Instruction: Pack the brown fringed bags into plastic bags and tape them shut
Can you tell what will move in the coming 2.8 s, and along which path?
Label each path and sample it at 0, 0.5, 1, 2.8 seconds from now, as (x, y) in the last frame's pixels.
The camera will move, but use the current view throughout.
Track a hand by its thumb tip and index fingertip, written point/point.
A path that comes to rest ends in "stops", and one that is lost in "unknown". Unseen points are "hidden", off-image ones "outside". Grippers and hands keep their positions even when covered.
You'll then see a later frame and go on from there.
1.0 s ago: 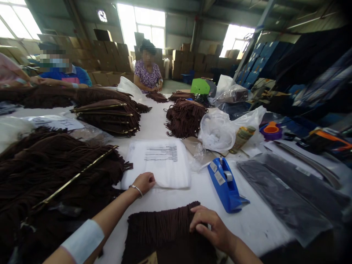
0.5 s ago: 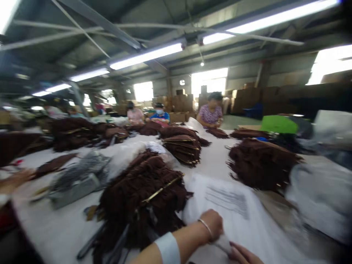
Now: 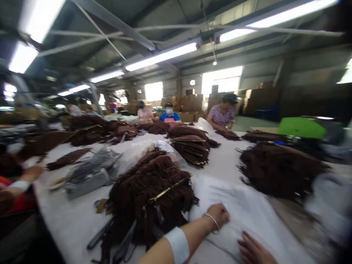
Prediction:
clear plastic bag: (234, 213) (232, 214) (247, 235) outside
left hand: (229, 218)/(228, 220) (233, 199)/(232, 199) (205, 219)/(206, 213) outside

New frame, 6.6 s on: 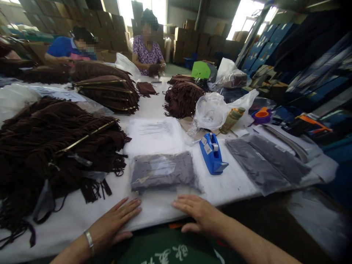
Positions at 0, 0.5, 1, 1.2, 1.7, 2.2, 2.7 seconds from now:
brown fringed bag: (163, 172) (163, 172) (156, 186) (157, 185) (156, 182) (153, 185) (153, 185)
clear plastic bag: (163, 182) (162, 177) (153, 189) (155, 187) (153, 184) (151, 187) (152, 189)
piece of clear tape: hidden hidden hidden hidden hidden (224, 163) (194, 183)
left hand: (130, 227)/(142, 210) (124, 200)/(128, 199) (152, 192)/(152, 186) (162, 191)/(158, 193) (163, 192)/(157, 191) (162, 192)/(157, 192) (159, 192)/(156, 193)
right hand: (187, 235)/(176, 208) (199, 191)/(195, 190) (183, 189)/(186, 197) (192, 184)/(194, 192) (229, 162)/(223, 163) (229, 162)/(231, 154) (196, 179)/(197, 159)

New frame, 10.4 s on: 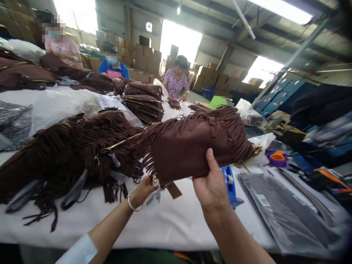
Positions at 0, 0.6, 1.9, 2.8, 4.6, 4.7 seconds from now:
brown fringed bag: (194, 147) (181, 201) (187, 202) (184, 199) (185, 201) (187, 201)
left hand: (167, 186)/(168, 180) (131, 211)/(129, 212) (170, 233)/(171, 239) (134, 225)/(126, 221) (159, 187)/(161, 186) (165, 197)/(169, 187)
right hand: (210, 148)/(209, 141) (170, 227)/(163, 243) (155, 223)/(152, 205) (165, 228)/(156, 215) (162, 229)/(158, 210) (162, 240)/(160, 217)

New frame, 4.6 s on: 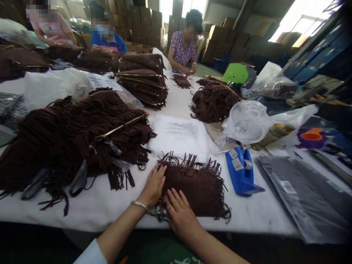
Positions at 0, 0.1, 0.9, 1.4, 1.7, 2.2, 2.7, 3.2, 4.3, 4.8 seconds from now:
brown fringed bag: (193, 189) (195, 190) (196, 189) (194, 195) (192, 194) (187, 191) (185, 185) (190, 176) (187, 185) (186, 185)
left hand: (164, 175)/(166, 173) (171, 185)/(175, 174) (196, 203)/(219, 192) (195, 216)/(217, 208) (196, 219)/(202, 213) (161, 165)/(160, 171) (171, 154)/(177, 167) (185, 167)/(192, 166) (171, 172)/(175, 169) (170, 185)/(177, 177)
right hand: (169, 216)/(163, 198) (168, 228)/(166, 206) (216, 207)/(204, 200) (241, 192)/(226, 178) (198, 190)/(203, 176) (228, 172)/(221, 187) (210, 159)/(198, 170) (206, 166)/(193, 167) (205, 177)/(200, 171) (192, 193)/(184, 177)

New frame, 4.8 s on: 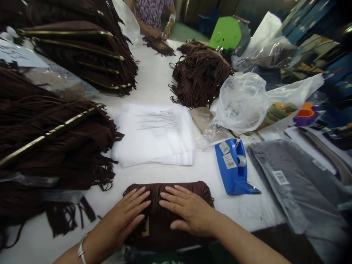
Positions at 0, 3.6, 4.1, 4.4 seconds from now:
brown fringed bag: (165, 213) (163, 234) (163, 263) (169, 227)
clear plastic bag: (155, 134) (164, 203) (166, 235) (160, 226)
left hand: (141, 217)/(152, 202) (106, 254)/(121, 236) outside unknown

